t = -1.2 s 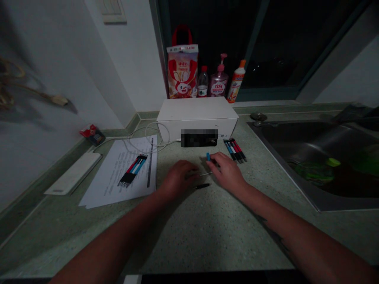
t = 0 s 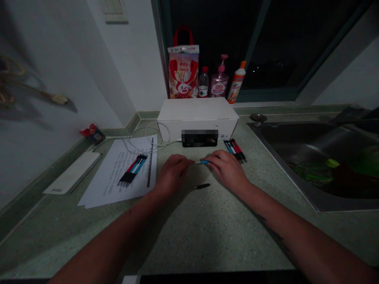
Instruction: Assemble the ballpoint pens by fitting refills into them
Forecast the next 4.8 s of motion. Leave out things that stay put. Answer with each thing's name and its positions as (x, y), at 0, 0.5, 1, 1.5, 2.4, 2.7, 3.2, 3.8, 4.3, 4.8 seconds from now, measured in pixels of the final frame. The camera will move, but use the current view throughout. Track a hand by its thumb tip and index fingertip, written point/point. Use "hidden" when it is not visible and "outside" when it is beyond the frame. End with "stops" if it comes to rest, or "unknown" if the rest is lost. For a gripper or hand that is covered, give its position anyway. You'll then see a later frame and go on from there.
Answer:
blue ballpoint pen barrel: (205, 163) (216, 153) (208, 159) (208, 160) (203, 166) (203, 169) (203, 171) (203, 168) stops
thin white pen refill: (197, 163) (212, 144) (201, 159) (201, 160) hidden hidden hidden hidden hidden hidden
black pen grip section: (203, 186) (203, 185) (184, 162) (187, 164) (189, 167) (190, 169) (192, 172) (192, 167) (195, 167) (196, 167)
left hand: (187, 165)/(194, 164) (206, 191)/(207, 185) (185, 163)/(190, 160) (188, 166)/(193, 164) (189, 170)/(195, 165) (193, 172)/(196, 170) (196, 175)/(198, 173) (192, 168)/(193, 166) stops
right hand: (209, 162)/(204, 160) (216, 158)/(211, 146) (215, 164)/(202, 159) (216, 165)/(202, 160) (209, 169)/(198, 163) (203, 172)/(198, 170) (201, 174)/(200, 174) (204, 169)/(201, 169) stops

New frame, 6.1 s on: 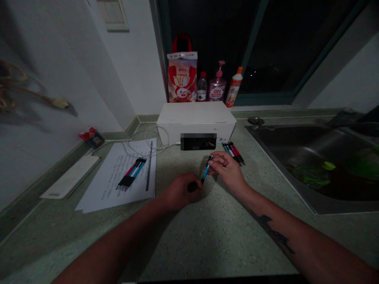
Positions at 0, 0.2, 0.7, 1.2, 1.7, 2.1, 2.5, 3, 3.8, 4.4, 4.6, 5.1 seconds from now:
blue ballpoint pen barrel: (207, 170) (207, 170) (203, 166) (204, 166) (241, 149) hidden hidden hidden (238, 153) stops
black pen grip section: (202, 181) (201, 181) (193, 169) hidden hidden hidden hidden hidden hidden hidden hidden hidden
blue ballpoint pen barrel: (136, 171) (136, 171) (136, 171) (136, 171) (136, 171) (136, 171) (136, 171) (138, 169) (188, 173) (199, 173) stops
black pen grip section: hidden hidden hidden hidden hidden hidden hidden hidden (178, 176) (189, 174) stops
left hand: (199, 191)/(200, 191) (199, 190)/(200, 190) (187, 173)/(190, 173) (198, 188)/(203, 187) (194, 182)/(199, 177) (192, 179)/(197, 175) (178, 164)/(182, 159) (136, 177)/(134, 173) (178, 175)/(180, 173) (191, 174)/(195, 172) stops
right hand: (208, 161)/(212, 156) (209, 161)/(212, 156) (207, 165)/(209, 161) (200, 173)/(199, 172) (244, 152)/(244, 149) (227, 154)/(228, 145) (228, 156)/(226, 146) (225, 157)/(226, 147) (195, 176)/(187, 169) (201, 173)/(198, 177) (199, 171)/(195, 174) (198, 172)/(199, 176)

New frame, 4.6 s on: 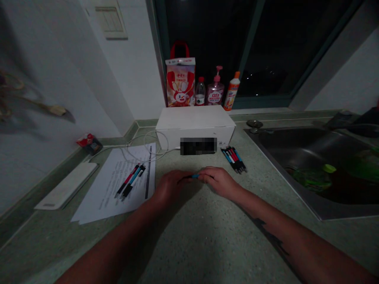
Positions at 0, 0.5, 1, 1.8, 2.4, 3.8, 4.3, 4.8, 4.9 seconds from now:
blue ballpoint pen barrel: (198, 176) (198, 177) (198, 177) (201, 179) (198, 176) (200, 174) (199, 173) (209, 155) (215, 155)
black pen grip section: (186, 178) (187, 179) (186, 179) (187, 178) (186, 177) (196, 194) stops
right hand: (199, 176)/(195, 179) (199, 178)/(199, 182) (198, 179)/(196, 179) (197, 180)/(195, 176) (198, 178)/(195, 176) (200, 176)/(195, 172) (202, 174)/(200, 171) (208, 162)/(205, 163) (210, 160)/(207, 162)

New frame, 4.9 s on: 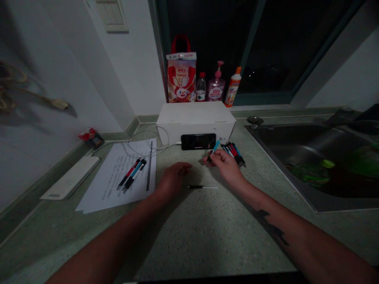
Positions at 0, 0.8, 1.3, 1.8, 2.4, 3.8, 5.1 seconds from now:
blue ballpoint pen barrel: (214, 149) (200, 167) (201, 166) (197, 166) stops
thin white pen refill: (210, 187) (210, 187) (210, 189) (196, 173) (199, 169) (197, 178) (197, 178)
black pen grip section: (195, 187) (195, 187) (195, 187) (189, 173) (186, 171) (194, 170) (198, 168)
left hand: (182, 171)/(191, 168) (186, 172)/(190, 169) (198, 190)/(200, 190) (190, 176)/(194, 173) (188, 172)/(191, 173) (190, 172)/(194, 168) (188, 170)/(192, 169)
right hand: (210, 154)/(207, 157) (206, 168)/(203, 167) (205, 168)/(203, 165) (200, 174)/(197, 174) (204, 169)/(202, 171) (200, 171)/(199, 172) (199, 171)/(197, 168)

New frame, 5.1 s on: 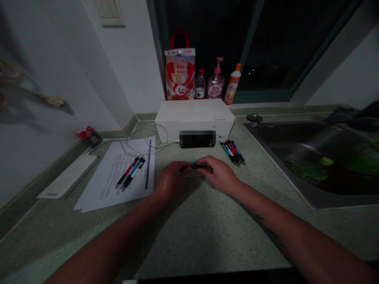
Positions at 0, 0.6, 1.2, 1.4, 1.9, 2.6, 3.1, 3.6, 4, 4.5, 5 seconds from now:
black pen grip section: (197, 166) (199, 167) (201, 182) (201, 182) (199, 171) (198, 168) (195, 168) (198, 168) (195, 168) (198, 167) (204, 187)
left hand: (187, 168)/(191, 167) (188, 169)/(191, 168) (181, 173)/(188, 173) (181, 173)/(187, 173) (189, 173)/(192, 172) (191, 171)/(192, 169) (190, 170)/(191, 168) (190, 169)/(190, 168) (190, 169)/(190, 167) (189, 168)/(190, 168) (198, 190)/(202, 190)
right hand: (198, 169)/(196, 166) (199, 169)/(196, 168) (196, 185)/(194, 180) (196, 186)/(197, 181) (198, 174)/(198, 171) (197, 169)/(197, 168) (199, 169)/(197, 168) (197, 171)/(197, 166) (198, 167)/(198, 169) (197, 170)/(197, 167) (202, 171)/(202, 171)

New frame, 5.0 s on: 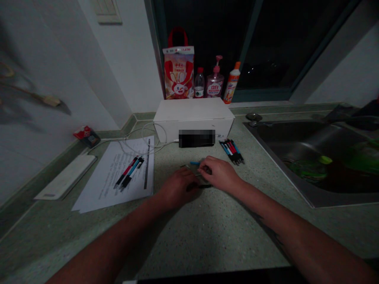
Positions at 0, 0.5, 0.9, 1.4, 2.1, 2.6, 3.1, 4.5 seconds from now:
blue ballpoint pen barrel: (195, 163) (195, 163) (195, 163) (195, 163) (198, 165) (197, 166) (197, 166) (207, 157)
left hand: (198, 190)/(201, 190) (181, 167)/(183, 169) (181, 168)/(186, 168) (186, 171)/(190, 173) (186, 168)/(188, 169) (183, 165)/(186, 166) (184, 165)/(187, 164) (192, 176)/(193, 177)
right hand: (201, 170)/(201, 171) (204, 174)/(203, 176) (205, 170)/(204, 171) (204, 172)/(202, 173) (204, 167)/(201, 166) (203, 167)/(200, 167) (202, 167)/(199, 167) (205, 160)/(203, 155)

